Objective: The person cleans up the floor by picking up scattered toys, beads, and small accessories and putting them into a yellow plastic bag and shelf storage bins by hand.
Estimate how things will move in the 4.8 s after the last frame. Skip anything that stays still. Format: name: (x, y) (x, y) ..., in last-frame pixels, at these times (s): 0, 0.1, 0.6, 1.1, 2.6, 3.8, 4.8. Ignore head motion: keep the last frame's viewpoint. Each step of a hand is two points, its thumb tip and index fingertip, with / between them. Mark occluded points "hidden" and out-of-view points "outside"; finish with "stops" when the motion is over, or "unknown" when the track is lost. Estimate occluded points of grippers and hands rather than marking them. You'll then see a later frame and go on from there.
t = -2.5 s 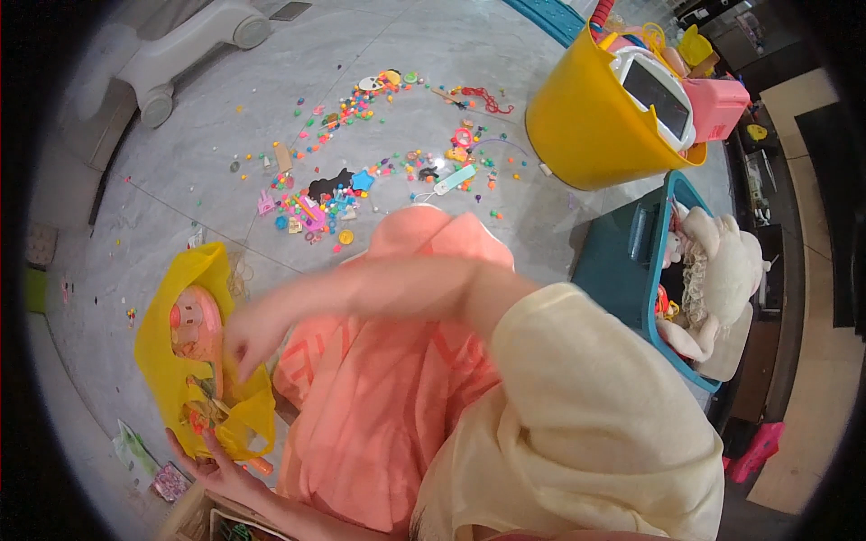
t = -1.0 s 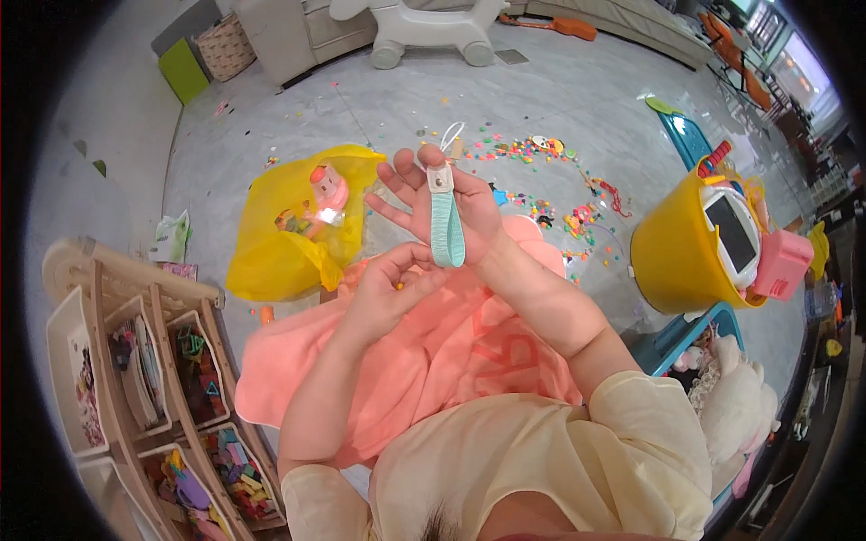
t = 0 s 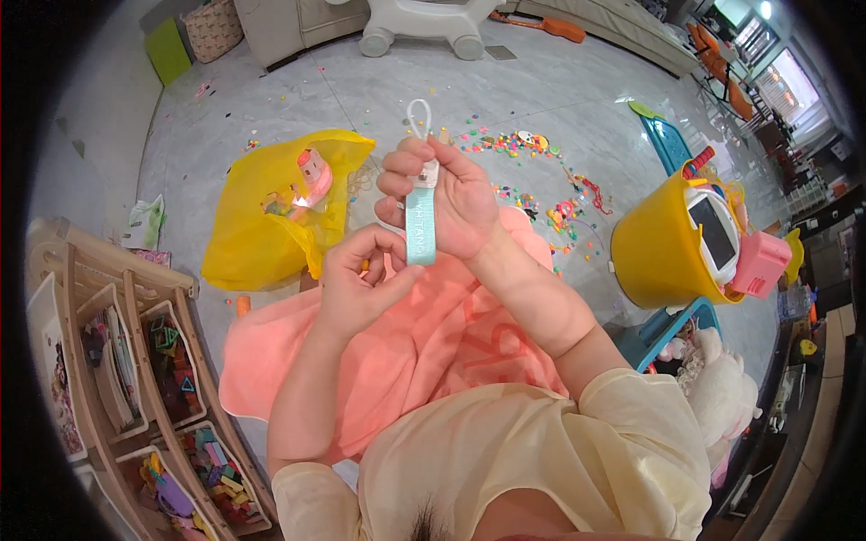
mint green wrist strap: (421, 214) (416, 218) (400, 226) (398, 237) (342, 217) hidden hidden
left hand: (416, 270)/(399, 263) (421, 277)/(401, 268) (427, 279)/(412, 258) (430, 283)/(413, 256) (355, 222)/(359, 211) unknown
right hand: (436, 137)/(435, 160) (415, 144)/(414, 163) (381, 158)/(374, 183) (368, 179)/(353, 202) (376, 195)/(366, 197) (462, 166)/(452, 173) (475, 207)/(498, 205)

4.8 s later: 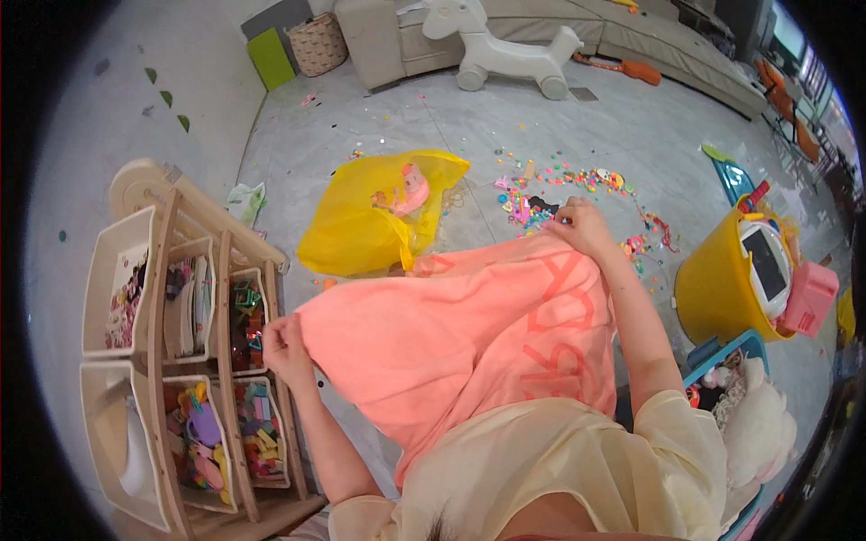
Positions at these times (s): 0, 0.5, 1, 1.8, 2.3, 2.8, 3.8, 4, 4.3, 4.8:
yellow plastic bag: (376, 216) (376, 216) (376, 216) (376, 216) (376, 216) (376, 216) (369, 212) (364, 210) (360, 199) (347, 199)
pink blanket: (467, 338) (496, 316) (459, 360) stops
small black disc: (319, 384) (319, 384) (322, 380) (318, 393) (315, 373) (323, 279) hidden hidden hidden hidden
orange plastic toy piece: (330, 284) (330, 284) (330, 284) (330, 284) (329, 282) (328, 280) (386, 207) (367, 199) (328, 185) (328, 185)
left hand: (298, 317)/(297, 322) (352, 387)/(351, 388) (330, 376)/(317, 379) (325, 395)/(319, 400) (324, 376)/(319, 379) (323, 287)/(319, 284) (363, 263)/(365, 244) (343, 264)/(342, 254) (282, 215)/(279, 212) (281, 239)/(277, 232)
right hand: (546, 223)/(566, 224) (626, 175)/(648, 184) (593, 161)/(603, 158) (366, 265)/(371, 260) (348, 302)/(335, 298) (330, 265)/(320, 284) (387, 210)/(384, 211) (375, 201)/(369, 193) (431, 189)/(419, 170) (412, 149)/(404, 138)

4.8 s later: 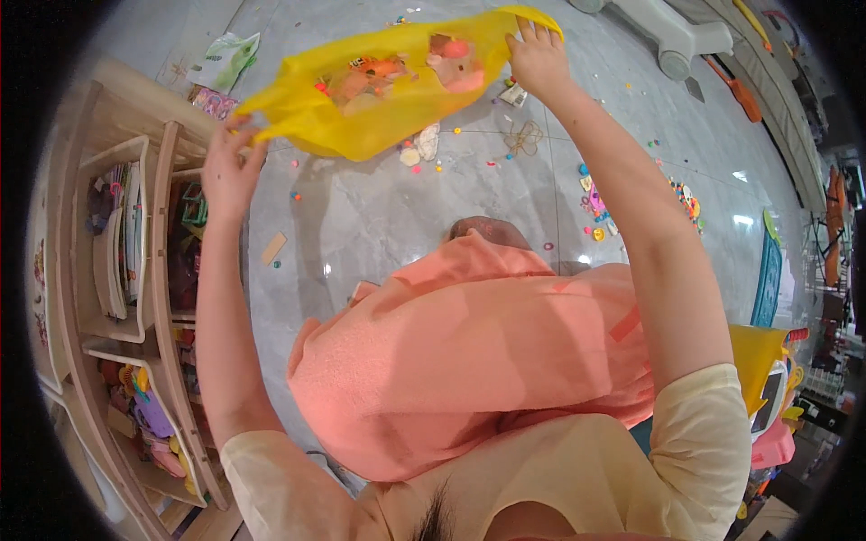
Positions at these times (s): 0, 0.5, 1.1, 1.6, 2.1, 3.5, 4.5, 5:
yellow plastic bag: (386, 88) (408, 109) (408, 109) (408, 109) (418, 115) (409, 119) (346, 43) (377, 89)
cream round piece: (410, 157) (427, 164) (445, 173) (462, 153) (482, 130) hidden hidden hidden
left hand: (261, 141)/(257, 127) (290, 248)/(264, 237) (292, 242)/(279, 253) (450, 182)/(435, 165) (412, 140)/(405, 131) (440, 235)/(427, 228) (281, 42)/(294, 40) (322, 113)/(328, 122)
right hand: (515, 56)/(509, 34) (447, 195)/(440, 171) (443, 174)/(443, 156) (461, 173)/(471, 169) (464, 134)/(470, 148) (453, 216)/(455, 209) outside (454, 144)/(449, 119)

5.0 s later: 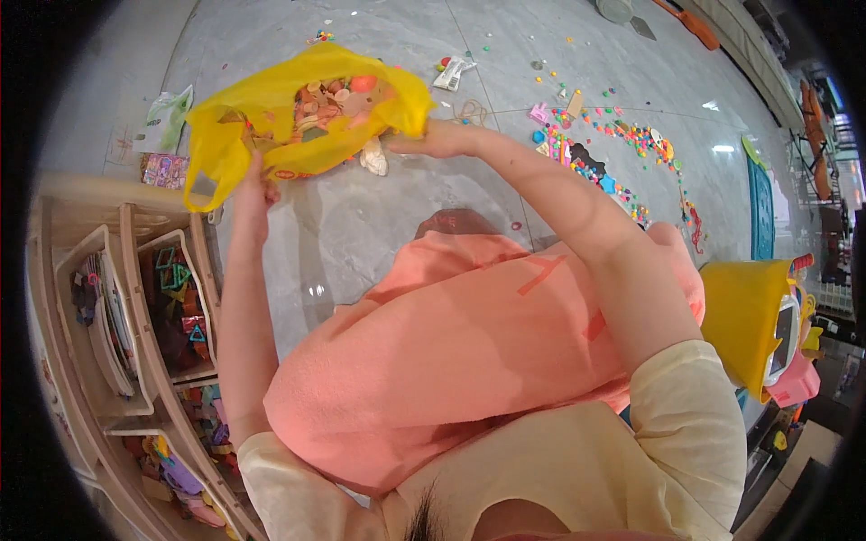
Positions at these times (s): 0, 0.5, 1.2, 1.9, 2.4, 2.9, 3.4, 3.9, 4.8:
pink blanket: (460, 352) (460, 352) (496, 408) (471, 341) (455, 350) stops
left hand: (257, 154)/(267, 160) (261, 355)/(322, 350) outside/(222, 535) unknown
right hand: (387, 150)/(380, 125) (534, 247)/(549, 211) (771, 215)/(746, 198) (679, 333)/(671, 290) (553, 174)/(531, 147) (440, 274)/(446, 264) (393, 237)/(393, 230) (371, 253)/(367, 246) (418, 192)/(404, 192)

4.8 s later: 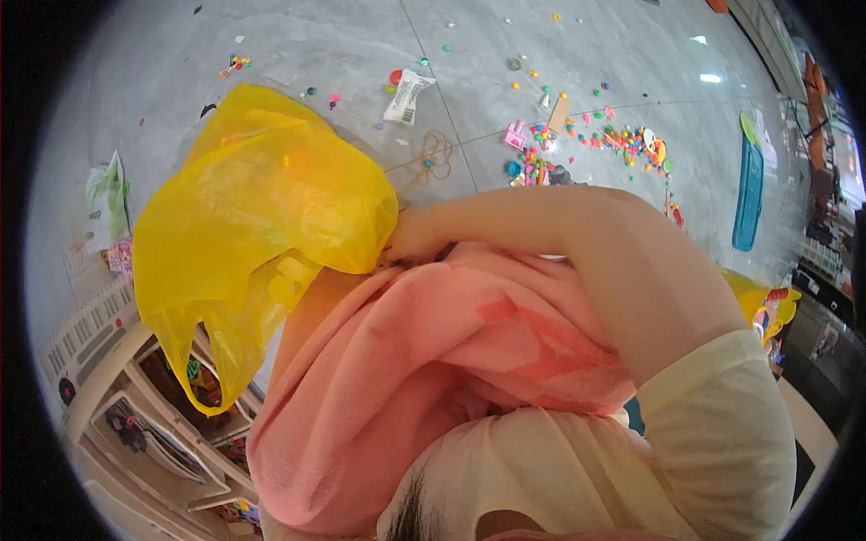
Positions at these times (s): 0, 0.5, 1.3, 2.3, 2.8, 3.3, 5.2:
white barcode packet: (407, 97) (400, 102) (191, 180) hidden (113, 480) hidden hidden
red round piece: (396, 77) (396, 77) (396, 77) (396, 77) (396, 77) (396, 77) (351, 124)
left hand: (334, 367)/(323, 352) (332, 391)/(323, 374) (259, 416)/(253, 396) unknown
right hand: (383, 261)/(369, 256) (420, 112)/(396, 112) (180, 175)/(185, 173) (242, 333)/(223, 314) (265, 354)/(251, 351) (270, 355)/(264, 352) (353, 140)/(354, 121)

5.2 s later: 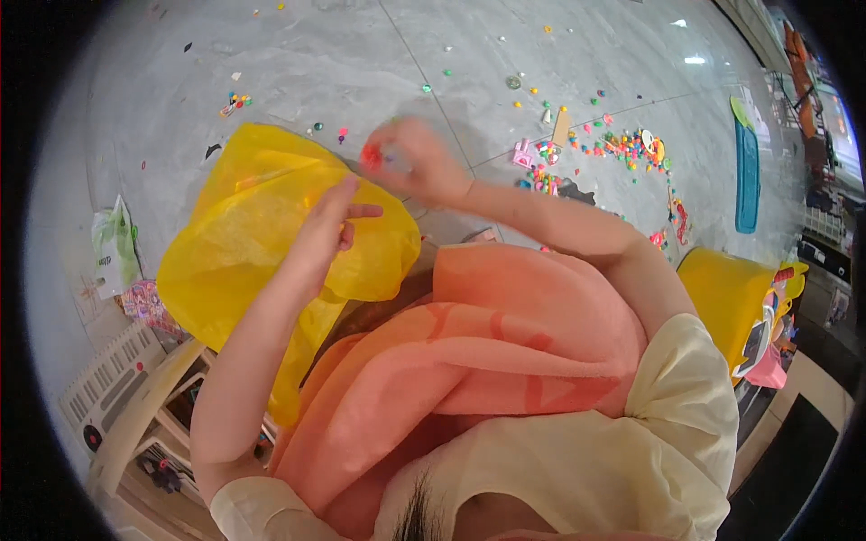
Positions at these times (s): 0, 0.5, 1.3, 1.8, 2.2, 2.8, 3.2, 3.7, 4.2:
yellow plastic bag: (277, 243) (277, 243) (277, 243) (277, 243) (277, 243) (277, 243) (265, 245) (266, 263) (235, 274)
red round piece: (371, 157) (281, 311) (284, 359) (342, 270) (335, 257) (280, 300) (250, 362) (232, 356) (228, 433)
small lime green toy: hidden (396, 122) (400, 159) (391, 166) (380, 175) (361, 193) (294, 316) hidden hidden
dark green marble: (426, 89) hidden hidden hidden hidden (391, 207) (300, 327) hidden hidden
small orange bead: hidden hidden hidden (328, 282) (320, 280) (309, 277) hidden hidden hidden
left hand: (361, 194)/(366, 197) (282, 315)/(290, 286) (281, 357)/(286, 336) (311, 248)/(331, 246) (304, 230)/(329, 227) (273, 252)/(293, 257) (250, 327)/(261, 331) (231, 323)/(247, 310) (265, 388)/(261, 372)
right hand: (374, 172)/(374, 153) (403, 108)/(405, 83) (403, 174)/(391, 154) (407, 167)/(394, 163) (346, 261)/(333, 244) (368, 170)/(345, 188) (284, 299)/(279, 322) (257, 194)/(253, 188) (259, 313)/(244, 284)

